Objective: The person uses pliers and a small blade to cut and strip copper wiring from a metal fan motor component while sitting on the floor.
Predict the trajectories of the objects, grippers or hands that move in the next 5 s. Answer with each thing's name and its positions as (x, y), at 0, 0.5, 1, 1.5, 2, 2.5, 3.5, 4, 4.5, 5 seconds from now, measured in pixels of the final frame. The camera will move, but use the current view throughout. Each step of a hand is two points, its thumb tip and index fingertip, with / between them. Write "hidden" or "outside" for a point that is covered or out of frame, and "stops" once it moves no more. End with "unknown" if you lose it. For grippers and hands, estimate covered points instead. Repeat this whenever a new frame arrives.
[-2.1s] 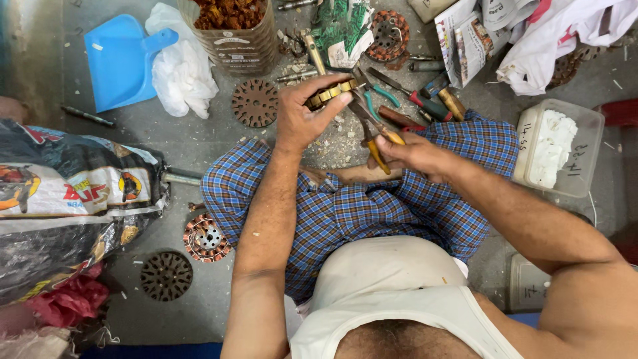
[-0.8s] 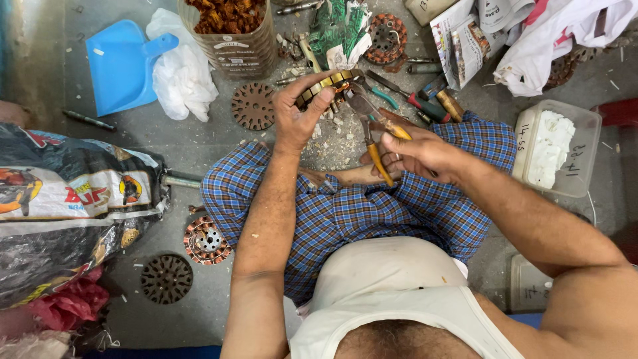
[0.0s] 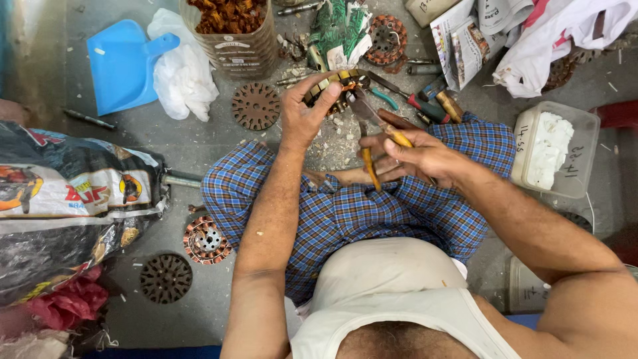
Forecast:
yellow-handled pliers: (371, 121) (377, 123) (376, 132) (374, 123) (378, 122) (375, 135) (381, 126) (380, 137) (375, 128) (380, 123)
left hand: (336, 90)/(336, 76) (347, 94)/(344, 77) (331, 99)/(333, 81) (334, 92)/(336, 78) (343, 100)/(343, 82) (347, 97)/(346, 79) (353, 94)/(350, 81) (342, 101)/(346, 82) (336, 89)/(336, 79) (342, 97)/(342, 81)
right hand: (386, 144)/(365, 142) (383, 142)/(376, 116) (368, 150)/(375, 167) (389, 144)/(365, 143) (396, 141)/(375, 141) (360, 155)/(376, 167) (384, 147)/(377, 117) (363, 158)/(378, 176) (394, 150)/(366, 151) (391, 147)/(378, 123)

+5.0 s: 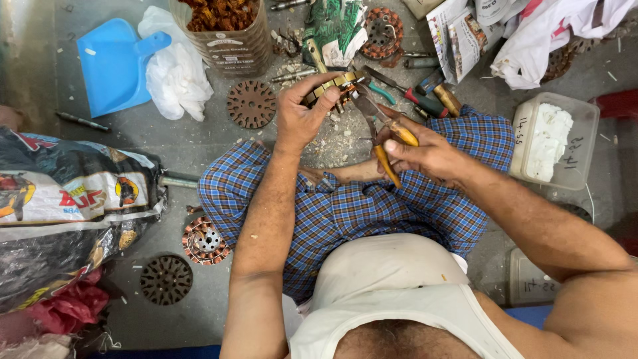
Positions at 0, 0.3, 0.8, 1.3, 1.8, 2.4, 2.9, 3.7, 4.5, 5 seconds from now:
copper-wound fan motor stator: (332, 88) (334, 89) (334, 87) (336, 89) (337, 91) (334, 88) (340, 89) (335, 87) (279, 66) (304, 72)
yellow-handled pliers: (377, 120) (368, 126) (374, 127) (387, 114) (371, 121) (374, 119) (385, 121) (380, 125) (376, 82) (321, 113)
teal-handled pliers: (380, 92) (380, 92) (380, 92) (380, 92) (380, 92) (380, 92) (380, 92) (380, 92) (380, 92) (357, 91)
left hand: (337, 94)/(337, 77) (335, 104)/(337, 79) (325, 85)/(328, 73) (334, 91)/(338, 78) (343, 99)/(342, 79) (340, 87)/(338, 73) (349, 94)/(347, 79) (342, 90)/(340, 78) (247, 59)/(259, 48) (284, 64)/(284, 60)
right hand: (388, 144)/(376, 119) (384, 141)/(376, 167) (389, 147)/(363, 153) (395, 141)/(370, 135) (386, 148)/(372, 161) (389, 142)/(368, 150) (395, 145)/(373, 138) (358, 142)/(370, 153) (343, 120)/(361, 103) (366, 111)/(376, 98)

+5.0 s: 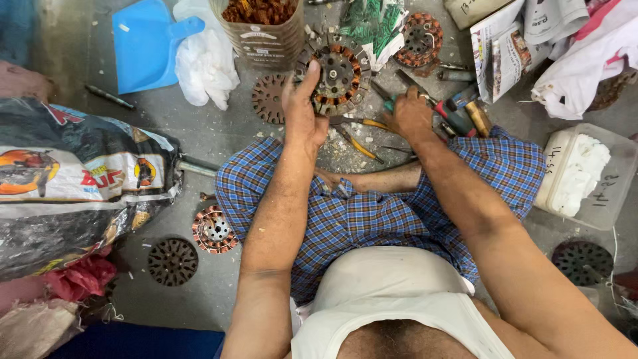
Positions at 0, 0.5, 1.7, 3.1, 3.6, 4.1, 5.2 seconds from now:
copper-wound fan motor stator: (333, 75) (340, 75) (364, 86) (368, 88) (382, 100) (380, 93) (382, 104)
teal-handled pliers: (387, 101) (411, 134) (387, 177) (408, 175) (435, 156) (411, 167) (427, 158)
left hand: (314, 66)/(313, 59) (326, 66)/(306, 54) (351, 81)/(344, 68) (356, 83)/(333, 71) (377, 98)/(370, 79) (370, 100)/(342, 79) (381, 97)/(371, 76)
right hand: (389, 115)/(401, 103) (411, 137)/(398, 139) (396, 170)/(378, 181) (406, 173)/(391, 177) (417, 157)/(429, 168) (412, 152)/(404, 182) (413, 162)/(424, 175)

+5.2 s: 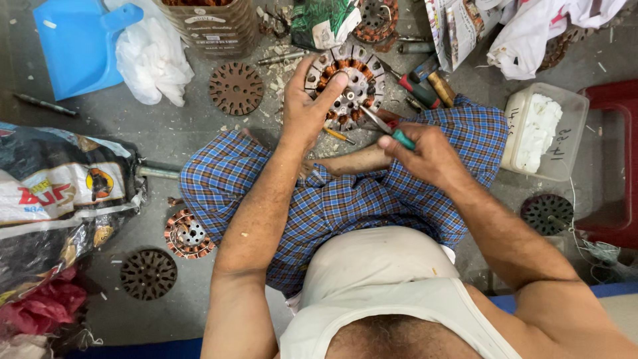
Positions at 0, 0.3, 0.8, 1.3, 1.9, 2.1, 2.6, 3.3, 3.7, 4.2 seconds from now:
copper-wound fan motor stator: (345, 87) (348, 88) (337, 75) (351, 87) (339, 78) (343, 83) (344, 83) (348, 85) (356, 88) (358, 77)
teal-handled pliers: (393, 133) (377, 154) (389, 136) (392, 137) (387, 151) (380, 147) (381, 146) (382, 149) (380, 146) (371, 142)
left hand: (343, 80)/(331, 59) (340, 80)/(331, 52) (331, 71)/(300, 55) (344, 84)/(333, 60) (328, 75)/(306, 54) (332, 78)/(313, 54) (335, 78)/(322, 54) (338, 80)/(324, 55) (346, 83)/(333, 57) (343, 90)/(333, 56)
right hand: (383, 143)/(395, 155) (394, 142)/(393, 179) (386, 152)/(378, 155) (387, 146)/(390, 164) (398, 162)/(383, 178) (395, 145)/(376, 170) (396, 141)/(382, 172) (396, 152)/(382, 176) (398, 144)/(382, 174) (372, 146)/(368, 169)

